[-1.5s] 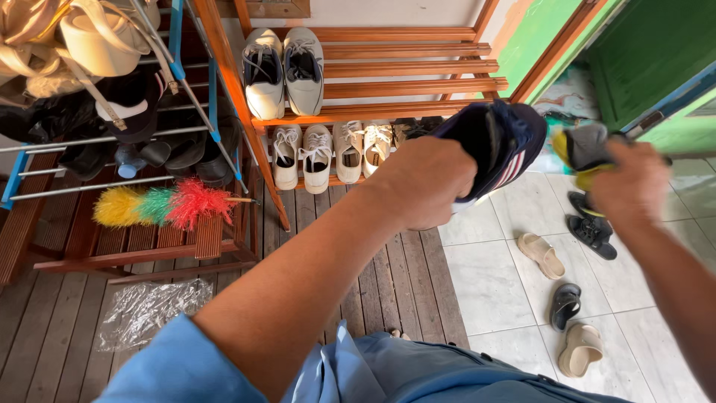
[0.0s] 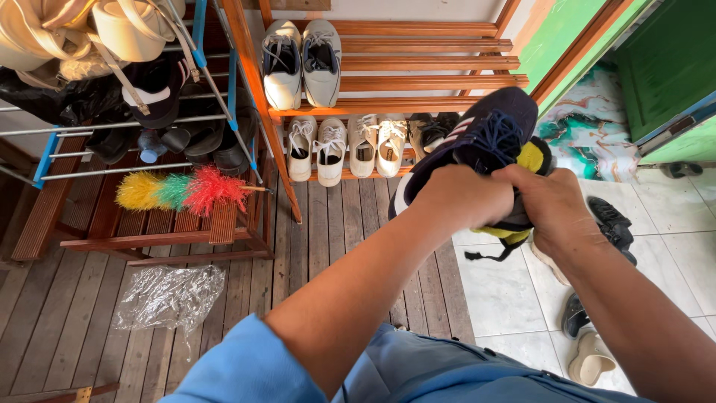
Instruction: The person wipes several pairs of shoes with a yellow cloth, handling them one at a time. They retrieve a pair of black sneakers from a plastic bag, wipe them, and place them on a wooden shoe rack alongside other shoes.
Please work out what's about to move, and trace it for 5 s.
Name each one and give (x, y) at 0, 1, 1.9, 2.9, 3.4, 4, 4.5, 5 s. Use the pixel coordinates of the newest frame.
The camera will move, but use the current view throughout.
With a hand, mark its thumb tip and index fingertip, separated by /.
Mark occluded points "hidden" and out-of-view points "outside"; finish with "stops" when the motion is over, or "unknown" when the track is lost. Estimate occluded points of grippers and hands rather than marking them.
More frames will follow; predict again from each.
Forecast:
navy sneaker with white stripes: (470, 146) (463, 104) (454, 107) (410, 126) (411, 137) (408, 153) (418, 102) (407, 83)
yellow and grey cloth: (517, 196) (504, 181) (542, 93) (529, 143) (515, 212) (523, 151) (512, 213) (448, 210)
left hand: (482, 210)/(469, 210) (499, 89)/(511, 97) (481, 75)/(503, 89) (457, 161)/(455, 145) (451, 192)/(436, 180) (432, 134)/(426, 162) (380, 86)/(408, 94) (404, 52)/(419, 43)
right hand: (503, 168)/(500, 178) (499, 188)/(506, 181) (552, 109)/(558, 72) (548, 150)/(526, 100) (532, 201)/(501, 173) (540, 167)/(526, 125) (523, 196)/(518, 175) (455, 223)/(457, 192)

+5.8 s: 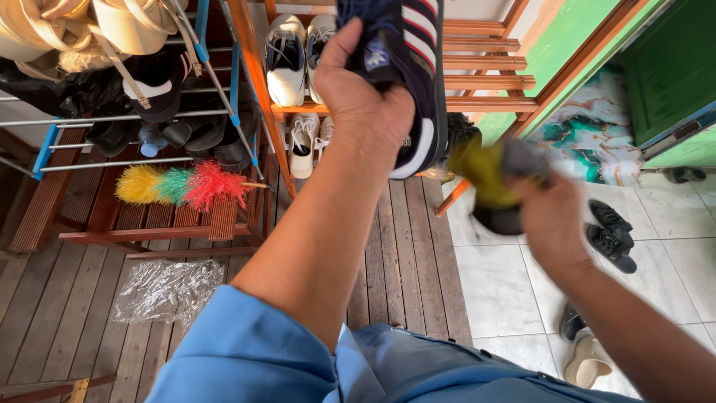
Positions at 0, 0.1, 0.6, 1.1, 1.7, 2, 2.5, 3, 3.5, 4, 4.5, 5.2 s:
navy sneaker with white stripes: (401, 73) (409, 80) (401, 66) (436, 85) (414, 106) (459, 156) (408, 139) (401, 142) (414, 142) (413, 163) (372, 182) (383, 183)
yellow and grey cloth: (498, 181) (577, 89) (448, 201) (456, 244) (514, 176) (575, 68) (550, 81) (496, 159) (505, 286) (537, 196) (522, 169) (440, 158)
left hand: (352, 25)/(369, 12) (368, 39)/(386, 26) (366, 46)/(386, 28) (428, 102)/(431, 107) (460, 164)/(471, 148) (469, 91)/(467, 107) (369, 85)/(375, 85) (365, 87)/(374, 95) (413, 119)/(407, 125) (432, 237)/(445, 229) (377, 255)/(384, 249) (367, 244)/(369, 247)
right hand: (511, 181)/(514, 165) (549, 146)/(570, 120) (442, 211)/(468, 181) (472, 210)/(457, 201) (511, 142)/(536, 146) (494, 125)/(551, 68) (508, 132)/(525, 101) (508, 173)/(519, 156) (490, 262)/(482, 240) (517, 177)/(532, 172) (506, 139)/(517, 132) (453, 164)/(448, 154)

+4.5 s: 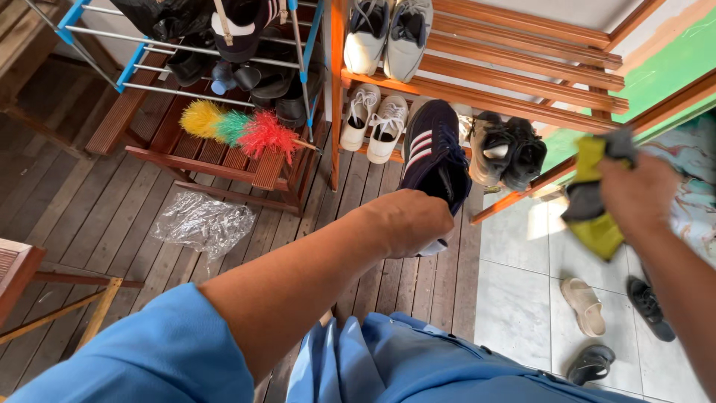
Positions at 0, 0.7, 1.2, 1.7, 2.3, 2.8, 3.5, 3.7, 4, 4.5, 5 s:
navy sneaker with white stripes: (434, 168) (457, 182) (438, 179) (440, 170) (427, 193) (455, 181) (468, 204) (436, 185) (443, 176) (450, 141) (489, 94)
yellow and grey cloth: (596, 193) (505, 162) (481, 231) (489, 216) (472, 219) (452, 201) (494, 223) (549, 229) (487, 238) (444, 228) (479, 187)
left hand: (421, 241)/(429, 237) (414, 228)/(415, 231) (402, 228)/(407, 230) (405, 212)/(416, 216) (414, 233)/(430, 234) (435, 228)/(439, 236) (448, 248)/(453, 249) (430, 219)/(448, 220) (458, 200)/(466, 187) (421, 191)/(438, 175) (457, 142)/(475, 123)
right hand: (588, 156)/(603, 152) (518, 171)/(516, 160) (495, 215)/(501, 223) (500, 196)/(503, 202) (479, 217)/(483, 208) (448, 235)/(448, 222) (496, 215)/(482, 197) (532, 201)/(525, 205) (459, 239)/(459, 192) (417, 200)/(441, 179) (455, 166)/(486, 137)

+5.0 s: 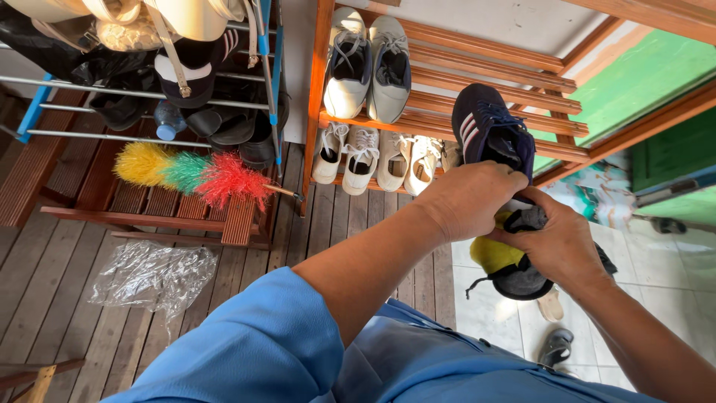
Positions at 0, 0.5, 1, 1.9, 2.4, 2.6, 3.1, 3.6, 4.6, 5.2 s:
navy sneaker with white stripes: (492, 137) (505, 87) (481, 83) stops
navy sneaker with white stripes: (192, 69) (192, 69) (192, 69) (192, 69) (192, 69) (192, 69) hidden hidden (433, 210) (514, 237)
yellow and grey cloth: (512, 255) (523, 156) (508, 142) (463, 160) (348, 157) (295, 130) (260, 101) (285, 113) (495, 129) (581, 250)
left hand: (494, 215)/(512, 196) (473, 156)/(475, 150) (473, 162)/(472, 153) (443, 161)/(435, 147) (312, 157)/(318, 144) (232, 125)/(241, 103) (176, 77)/(174, 54) (150, 79)/(159, 69) (375, 277)/(393, 263) (446, 247)/(455, 247)
right hand: (486, 235)/(510, 198) (508, 142)/(522, 117) (494, 132)/(505, 103) (469, 121)/(443, 132) (336, 131)/(322, 136) (284, 97)/(278, 106) (254, 62)/(256, 73) (285, 69)/(285, 85) (521, 180)/(525, 144) (595, 252)/(573, 225)

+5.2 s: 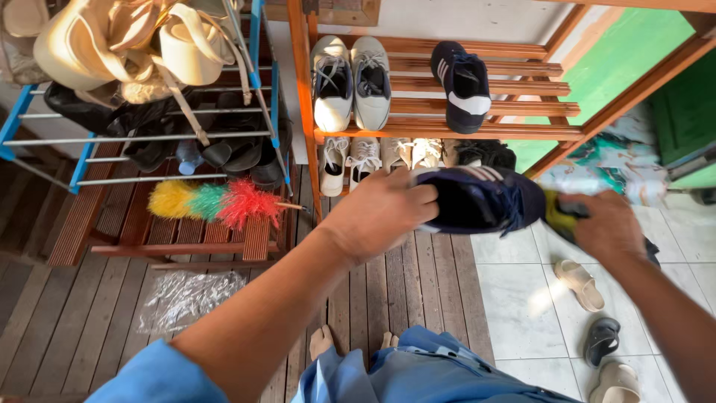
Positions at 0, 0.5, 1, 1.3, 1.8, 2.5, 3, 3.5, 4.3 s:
navy sneaker with white stripes: (475, 201) (472, 199) (508, 128) (528, 143) (510, 125) (548, 110) (513, 122) (449, 195) (514, 152)
yellow and grey cloth: (565, 215) (614, 259) (527, 259) (565, 170) (555, 155) (503, 264) (537, 239) (593, 215) (597, 187)
left hand: (413, 217)/(420, 216) (399, 217)/(411, 216) (453, 199)/(467, 173) (483, 202)/(493, 178) (511, 166)/(522, 158) (520, 97)/(525, 97) (499, 104)/(505, 110) (494, 226)/(466, 201) (471, 188)/(478, 193)
right hand: (578, 214)/(553, 193) (597, 238)/(607, 225) (560, 241)/(575, 228) (536, 209)/(547, 188) (525, 220)/(552, 170) (521, 266)/(523, 232) (548, 212)/(551, 189) (596, 190)/(613, 168) (623, 196)/(613, 169)

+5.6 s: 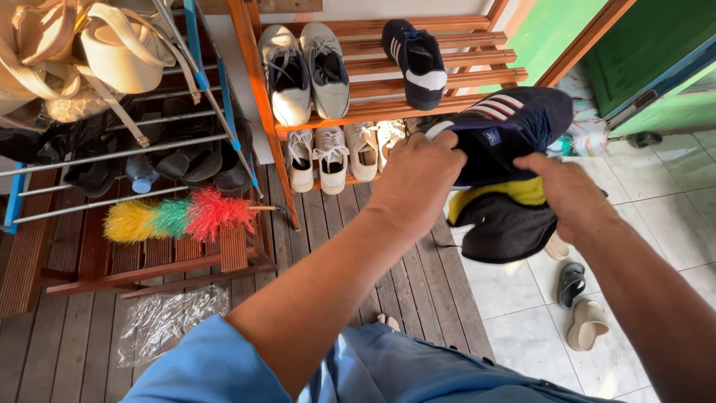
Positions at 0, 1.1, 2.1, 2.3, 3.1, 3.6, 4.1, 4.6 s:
navy sneaker with white stripes: (496, 134) (425, 146) (401, 122) (384, 113) (379, 122) (386, 119) (383, 106) (383, 57)
yellow and grey cloth: (503, 218) (591, 97) (479, 187) (520, 165) (473, 154) (437, 130) (426, 199) (367, 292)
left hand: (438, 178)/(452, 169) (400, 103)/(439, 103) (442, 150)/(431, 137) (426, 151)/(407, 146) (421, 146)/(394, 138) (386, 94)/(409, 98) (354, 85)/(371, 82) (343, 46)/(356, 40)
right hand: (515, 157)/(518, 171) (605, 72)/(623, 56) (493, 213)/(481, 180) (519, 172)/(528, 153) (459, 202)/(461, 164) (443, 173)/(448, 146) (443, 224)/(454, 184) (383, 269)/(371, 253)

